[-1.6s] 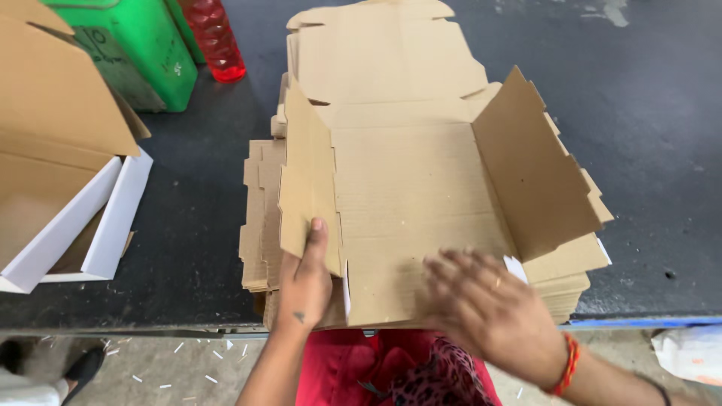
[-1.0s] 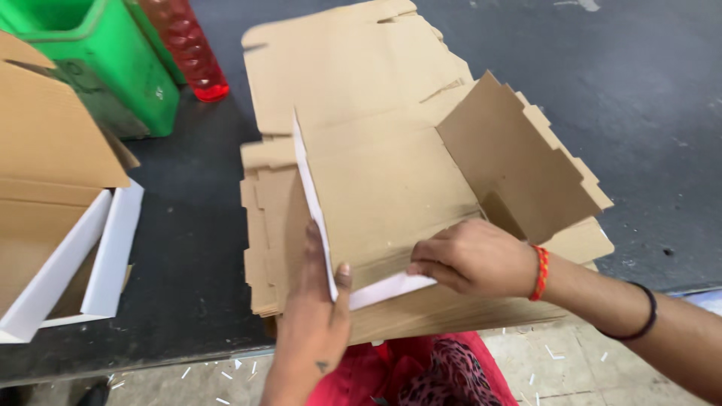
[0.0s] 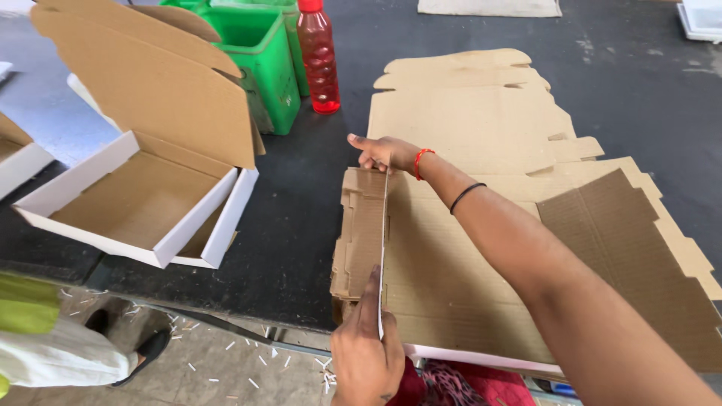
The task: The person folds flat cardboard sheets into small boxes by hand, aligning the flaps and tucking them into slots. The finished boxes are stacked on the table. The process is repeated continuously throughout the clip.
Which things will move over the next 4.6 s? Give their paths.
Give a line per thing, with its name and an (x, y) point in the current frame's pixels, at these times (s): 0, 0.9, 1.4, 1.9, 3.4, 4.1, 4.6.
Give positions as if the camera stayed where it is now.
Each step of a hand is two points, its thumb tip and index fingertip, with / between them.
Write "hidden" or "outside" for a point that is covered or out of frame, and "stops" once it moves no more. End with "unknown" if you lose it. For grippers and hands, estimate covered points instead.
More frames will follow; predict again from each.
white and brown cardboard box: (468, 237) (475, 238) (479, 224) (482, 228) (443, 216) (428, 220) (425, 217)
left hand: (384, 314)/(372, 269) (382, 309)/(371, 265) (383, 286)/(378, 239) (408, 235)/(386, 206) (537, 336)/(485, 317) (560, 304)/(523, 272) (547, 303)/(523, 255)
right hand: (351, 137)/(364, 169) (403, 156)/(409, 163) (396, 218)/(404, 206) (479, 216)/(480, 216) (550, 206)/(555, 179) (508, 145)/(494, 147) (508, 187)/(516, 190)

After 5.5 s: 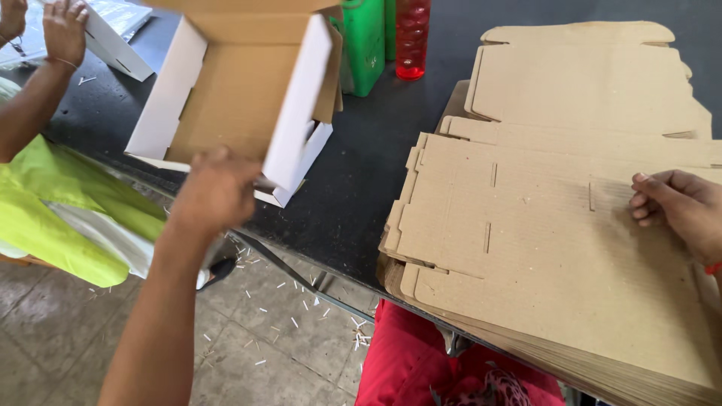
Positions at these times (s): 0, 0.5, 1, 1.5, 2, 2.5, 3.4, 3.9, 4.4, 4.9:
white and brown cardboard box: (235, 96) (264, 113) (272, 117) stops
white and brown cardboard box: (598, 214) (598, 214) (598, 214) (571, 216) (598, 185) (576, 209) (602, 158) (601, 185) (557, 204) (559, 180)
left hand: (246, 188)/(262, 178) (265, 166)/(273, 154) (382, 219)/(362, 191) (396, 214)/(407, 201) (381, 230)/(401, 218) (465, 214)/(453, 202) (586, 195)/(553, 147) (525, 200)/(501, 173) (472, 224)/(471, 220) (485, 263)/(475, 215)
right hand: (641, 177)/(638, 192) (680, 204)/(678, 210) outside outside outside outside (651, 220)/(676, 191) outside (577, 330)/(577, 285) (527, 282)/(535, 269)

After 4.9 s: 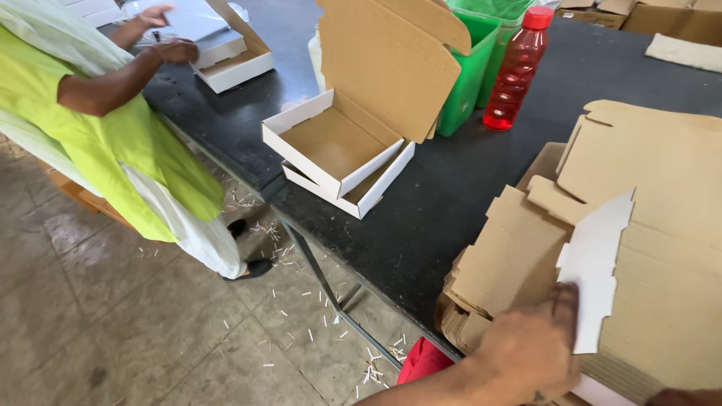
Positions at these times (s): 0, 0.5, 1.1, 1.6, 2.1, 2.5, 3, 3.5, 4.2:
white and brown cardboard box: (654, 271) (634, 324) (629, 336) (626, 334) (633, 317) (643, 324) (612, 313) (597, 291) (596, 286)
left hand: (562, 345)/(558, 288) (502, 338)/(512, 292) (499, 334)/(508, 291) (500, 328)/(506, 303) (518, 314)/(528, 278) (534, 360)/(577, 302) (543, 244)/(536, 227) (506, 270)/(513, 242) outside
right hand: (599, 378)/(609, 365) (596, 218)/(593, 219) (579, 196)/(573, 213) (596, 210)/(593, 230) (553, 252)/(562, 255) (565, 281)/(558, 271) (689, 312)/(685, 307) (692, 302)/(690, 298) outside

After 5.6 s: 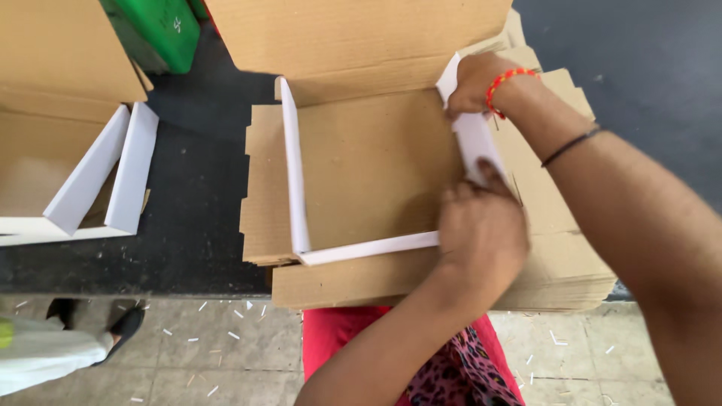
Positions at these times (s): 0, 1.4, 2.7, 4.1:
white and brown cardboard box: (378, 152) (23, 135) outside outside
left hand: (519, 222)/(475, 163) (101, 163)/(68, 139) (171, 163)/(178, 168) (197, 181)/(147, 194)
right hand: (452, 119)/(474, 110) (492, 102)/(493, 115) (499, 105)/(499, 117) (506, 96)/(510, 109)

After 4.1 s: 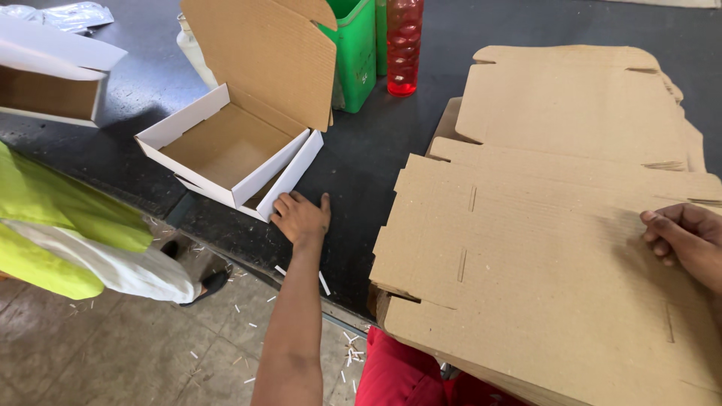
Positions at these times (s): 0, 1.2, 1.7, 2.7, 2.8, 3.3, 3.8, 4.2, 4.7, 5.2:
white and brown cardboard box: (564, 231) (564, 231) (564, 231) (564, 231) (564, 231) (564, 231) (576, 245) (578, 239) (590, 253) (551, 246)
left hand: (327, 197)/(289, 195) (312, 205)/(291, 202) (311, 208)/(288, 207) (301, 305)/(300, 297) (288, 317)/(285, 309) (362, 251)/(359, 238) (374, 247)/(380, 229) (588, 289)/(572, 230) (478, 257)/(474, 246) (450, 298)/(444, 244)
right hand: (649, 215)/(651, 229) (638, 218)/(639, 229) (640, 216)/(644, 230) (623, 209)/(631, 231) (629, 210)/(634, 229) outside outside (597, 320)/(596, 270) (566, 392)/(578, 341) (535, 304)/(528, 307)

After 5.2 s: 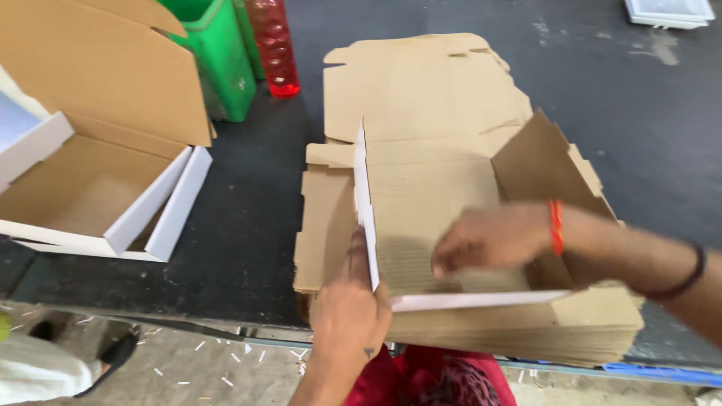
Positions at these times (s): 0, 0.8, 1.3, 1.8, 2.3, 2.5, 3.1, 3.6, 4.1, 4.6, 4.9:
white and brown cardboard box: (440, 203) (437, 220) (437, 204) (453, 210) (425, 201) (420, 205) (428, 196) (428, 194) (422, 194) (414, 189) (405, 203)
left hand: (376, 277)/(358, 229) (353, 299)/(340, 254) (356, 280)/(355, 222) (376, 211)/(341, 183) (354, 180)/(327, 163) (327, 220)/(316, 194) (483, 316)/(445, 282) (518, 305)/(475, 287) (528, 294)/(479, 267) (522, 282)/(503, 236) (540, 272)/(483, 208)
right hand: (445, 260)/(442, 264) (375, 140)/(384, 156) (371, 204)/(373, 196) (450, 186)/(449, 188) (454, 181)/(451, 182) (452, 178)/(448, 179) (511, 173)/(519, 168) (544, 163)/(544, 146) (530, 99)/(502, 110) (496, 110)/(477, 105) (457, 142)/(467, 138)

